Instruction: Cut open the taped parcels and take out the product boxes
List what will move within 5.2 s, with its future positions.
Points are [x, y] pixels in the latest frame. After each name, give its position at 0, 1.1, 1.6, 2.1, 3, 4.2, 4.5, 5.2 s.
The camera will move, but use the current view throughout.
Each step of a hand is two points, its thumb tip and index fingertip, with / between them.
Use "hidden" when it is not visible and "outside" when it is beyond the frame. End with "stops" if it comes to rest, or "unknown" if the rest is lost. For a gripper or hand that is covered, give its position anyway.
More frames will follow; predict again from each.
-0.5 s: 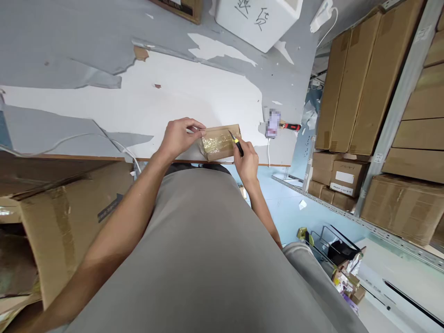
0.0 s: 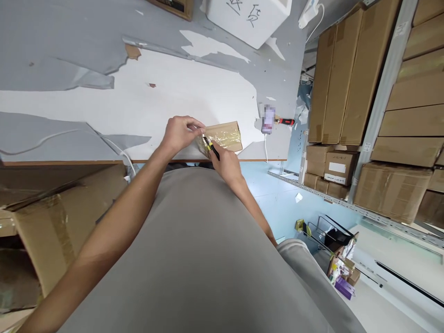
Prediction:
small taped cardboard parcel with paper filler: [222, 139] [218, 139] [210, 137] [209, 138] [200, 141] [210, 136] stops
yellow and black utility knife: [212, 149] [241, 152] [240, 142] [240, 153] [255, 130] [249, 136] stops
left hand: [208, 129]/[204, 129] [213, 132]/[216, 125] [234, 145]/[238, 136] [233, 145]/[237, 131] [219, 149]/[222, 135] [195, 138]/[189, 136] [199, 144]/[198, 146] [202, 148]/[213, 137]
right hand: [212, 151]/[210, 140] [240, 155]/[238, 145] [243, 145]/[240, 134] [244, 155]/[238, 151] [255, 133]/[252, 129] [237, 136]/[235, 137] [231, 140]/[235, 141] [232, 126]/[242, 117]

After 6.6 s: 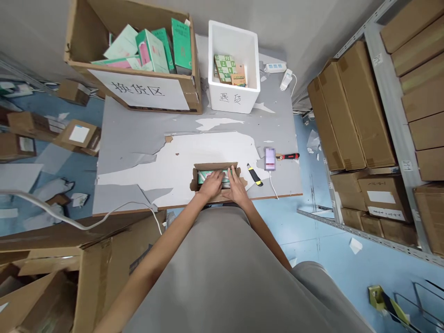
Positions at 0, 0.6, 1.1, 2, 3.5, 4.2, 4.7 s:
green and pink product box: [212, 178] [215, 179] [225, 173] [175, 153] [143, 160] [215, 151] [208, 72]
left hand: [220, 183]/[224, 177] [216, 179]/[217, 174] [216, 179]/[218, 167] [182, 168]/[180, 147] [138, 140]/[133, 119] [216, 124]/[208, 117] [210, 116]/[194, 99]
right hand: [216, 194]/[225, 167] [216, 195]/[225, 167] [228, 175]/[234, 162] [208, 123]/[211, 112] [208, 166]/[219, 159] [218, 176]/[218, 170] [209, 123]/[209, 122]

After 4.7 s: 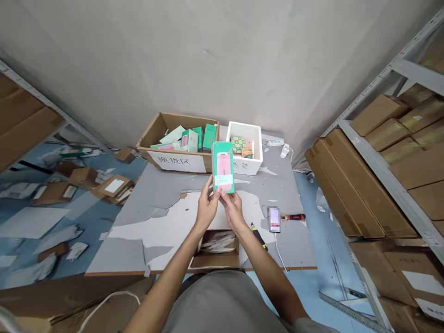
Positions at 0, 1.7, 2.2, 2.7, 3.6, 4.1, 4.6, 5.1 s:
small taped cardboard parcel with paper filler: [216, 249] [210, 283] outside hidden hidden hidden hidden hidden
left hand: [222, 187]/[213, 173] [199, 258]/[197, 262] outside outside [169, 268]/[169, 283] outside outside outside

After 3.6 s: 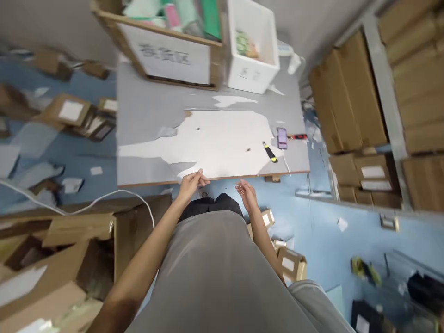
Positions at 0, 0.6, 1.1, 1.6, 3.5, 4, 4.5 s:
large long taped parcel with white labels: [45, 291] [45, 291] outside outside [173, 151] stops
medium taped parcel with white labels: hidden outside outside outside outside outside [102, 181]
left hand: [203, 168]/[204, 180] [105, 242]/[114, 235] outside/[59, 332] outside outside outside [95, 183]/[36, 184]
right hand: [241, 181]/[240, 181] [159, 178]/[161, 176] [54, 289]/[65, 271] outside outside outside [137, 177]/[131, 188]

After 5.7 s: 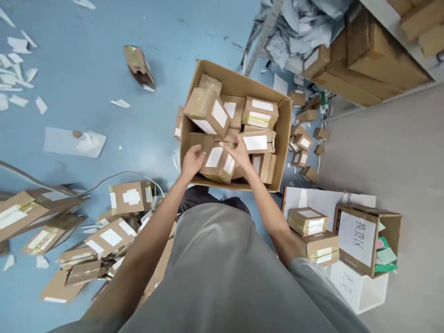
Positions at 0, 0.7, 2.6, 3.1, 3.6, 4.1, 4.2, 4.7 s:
medium taped parcel with white end label: [207, 111] [219, 114] [268, 167] [311, 212] [308, 214] [308, 214] [308, 214] hidden
small narrow taped parcel with white labels: [257, 142] [257, 142] [257, 142] [257, 142] [257, 142] [252, 141] [252, 139] [317, 224]
left hand: [205, 153]/[202, 146] [208, 163]/[207, 160] [261, 166]/[257, 156] [304, 208]/[303, 203] [261, 182]/[259, 177] [204, 161]/[204, 157] [207, 165]/[208, 161] [269, 196]/[269, 193]
right hand: [219, 142]/[228, 131] [203, 121]/[214, 100] [275, 187]/[279, 187] [302, 217]/[297, 214] [263, 187]/[263, 183] [251, 146]/[250, 131] [253, 147]/[254, 131] [298, 235]/[327, 244]

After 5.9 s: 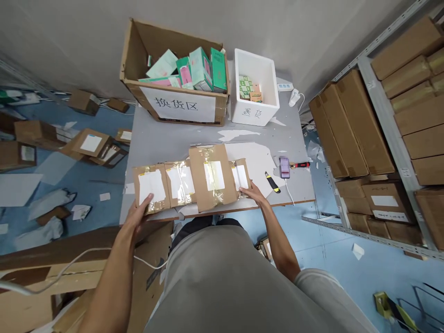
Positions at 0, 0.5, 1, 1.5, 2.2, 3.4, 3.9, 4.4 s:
large long taped parcel with white labels: [212, 176] [235, 138] [237, 137] [244, 154] [258, 192] [230, 198] [233, 200] [232, 201]
medium taped parcel with white labels: [180, 182] [209, 140] stops
medium taped parcel with white end label: [152, 188] [184, 140] [187, 138] stops
small narrow taped parcel with white labels: [240, 177] [260, 147] stops
left hand: [156, 191]/[150, 192] [184, 146]/[180, 147] [209, 169]/[207, 168] [243, 155]/[236, 136] [254, 188]/[254, 178] [202, 211]/[203, 209] [204, 220]/[202, 218] [201, 203]/[198, 202]
right hand: [238, 188]/[242, 180] [260, 157]/[263, 155] [245, 144]/[257, 139] [247, 172]/[261, 167] [268, 214]/[261, 209] [253, 204]/[251, 202] [259, 208]/[257, 205] [257, 195]/[255, 191]

